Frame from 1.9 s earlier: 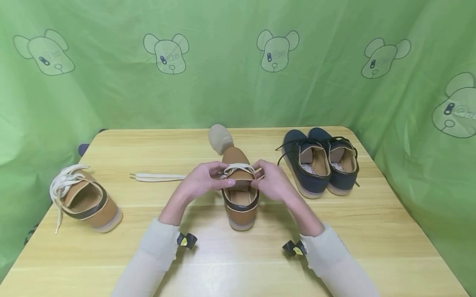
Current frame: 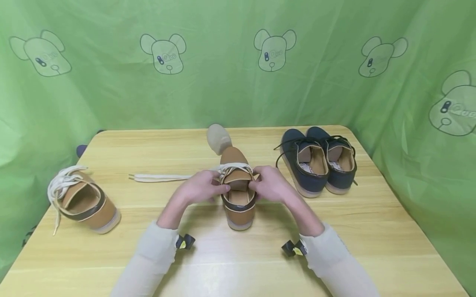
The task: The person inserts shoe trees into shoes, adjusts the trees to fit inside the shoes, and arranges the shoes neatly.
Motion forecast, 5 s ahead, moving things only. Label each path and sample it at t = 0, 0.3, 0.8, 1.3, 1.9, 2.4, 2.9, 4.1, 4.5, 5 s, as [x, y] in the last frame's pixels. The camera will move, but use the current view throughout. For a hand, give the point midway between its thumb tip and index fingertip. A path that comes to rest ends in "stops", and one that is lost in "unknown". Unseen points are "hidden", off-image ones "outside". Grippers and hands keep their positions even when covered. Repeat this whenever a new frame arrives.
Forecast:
brown shoe with white laces: [238, 188] [234, 191] [223, 190] [215, 188] [196, 177] [184, 166] [176, 160] [173, 156] [173, 152] [172, 151]
left hand: [240, 185] [233, 187] [223, 181] [214, 182] [195, 169] [184, 162] [175, 154] [172, 153] [170, 149] [171, 147]
right hand: [260, 181] [258, 184] [249, 184] [240, 181] [224, 171] [212, 159] [203, 151] [189, 158] [188, 153] [191, 149]

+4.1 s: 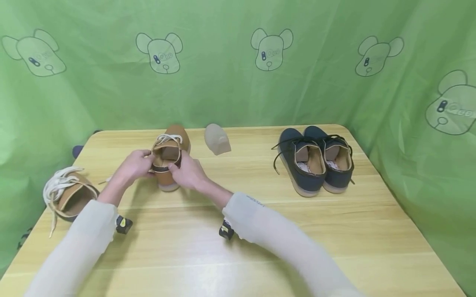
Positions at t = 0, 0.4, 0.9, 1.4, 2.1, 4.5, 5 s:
brown shoe with white laces: [73, 198] [73, 198] [73, 198] [73, 198] [73, 198] [74, 204] [79, 206]
left hand: [169, 154] [167, 149] [168, 147] [168, 149] [161, 148] unknown
right hand: [186, 158] [186, 153] [188, 149] [185, 152] [187, 151] [117, 200] [119, 193]

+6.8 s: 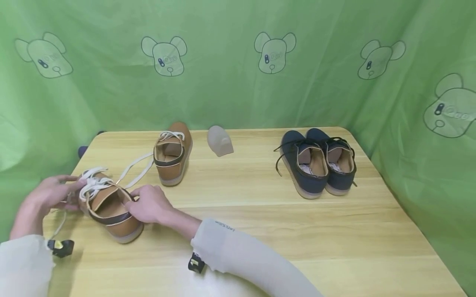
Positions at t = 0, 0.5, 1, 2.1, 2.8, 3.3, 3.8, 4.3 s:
brown shoe with white laces: [111, 209] [115, 209] [114, 205] [173, 155] [230, 177] [239, 190] [235, 189] [235, 188]
left hand: [94, 178] [98, 181] [97, 175] [154, 124] [222, 145] [233, 158] [239, 156] [239, 157]
right hand: [138, 198] [147, 198] [147, 193] [210, 149] [257, 167] [263, 179] [258, 178] [257, 178]

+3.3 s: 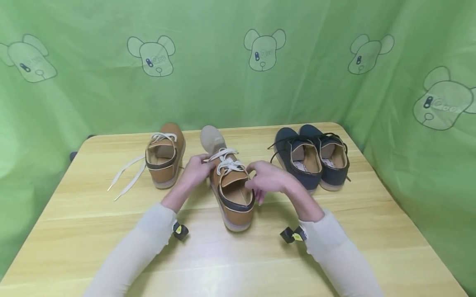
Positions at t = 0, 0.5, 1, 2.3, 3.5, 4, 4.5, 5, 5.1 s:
left hand: [227, 158] [232, 155] [232, 157] [238, 171] [228, 174] stops
right hand: [257, 178] [252, 178] [251, 177] [251, 177] [246, 179] [248, 179] [246, 152] [235, 136] [232, 136]

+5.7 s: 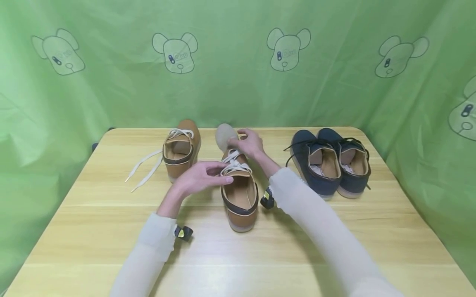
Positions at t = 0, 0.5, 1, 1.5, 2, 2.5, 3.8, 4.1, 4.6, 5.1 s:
beige shoe tree: [226, 136] [226, 136] [229, 136] [232, 136] [233, 136] [235, 136] [241, 135] [243, 135] [250, 140] [258, 149]
right hand: [245, 136] [244, 139] [250, 137] [252, 140] [253, 139] [256, 138] [262, 134] [266, 133] [275, 138] [283, 146]

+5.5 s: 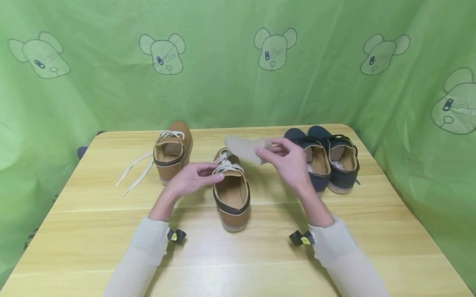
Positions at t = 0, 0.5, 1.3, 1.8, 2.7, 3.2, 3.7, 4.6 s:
beige shoe tree: [248, 149] [252, 153] [251, 170] [254, 180] [240, 187] [235, 185] [233, 184] [232, 187]
right hand: [275, 146] [278, 147] [280, 157] [280, 165] [260, 176] [251, 175] [248, 177] [243, 183]

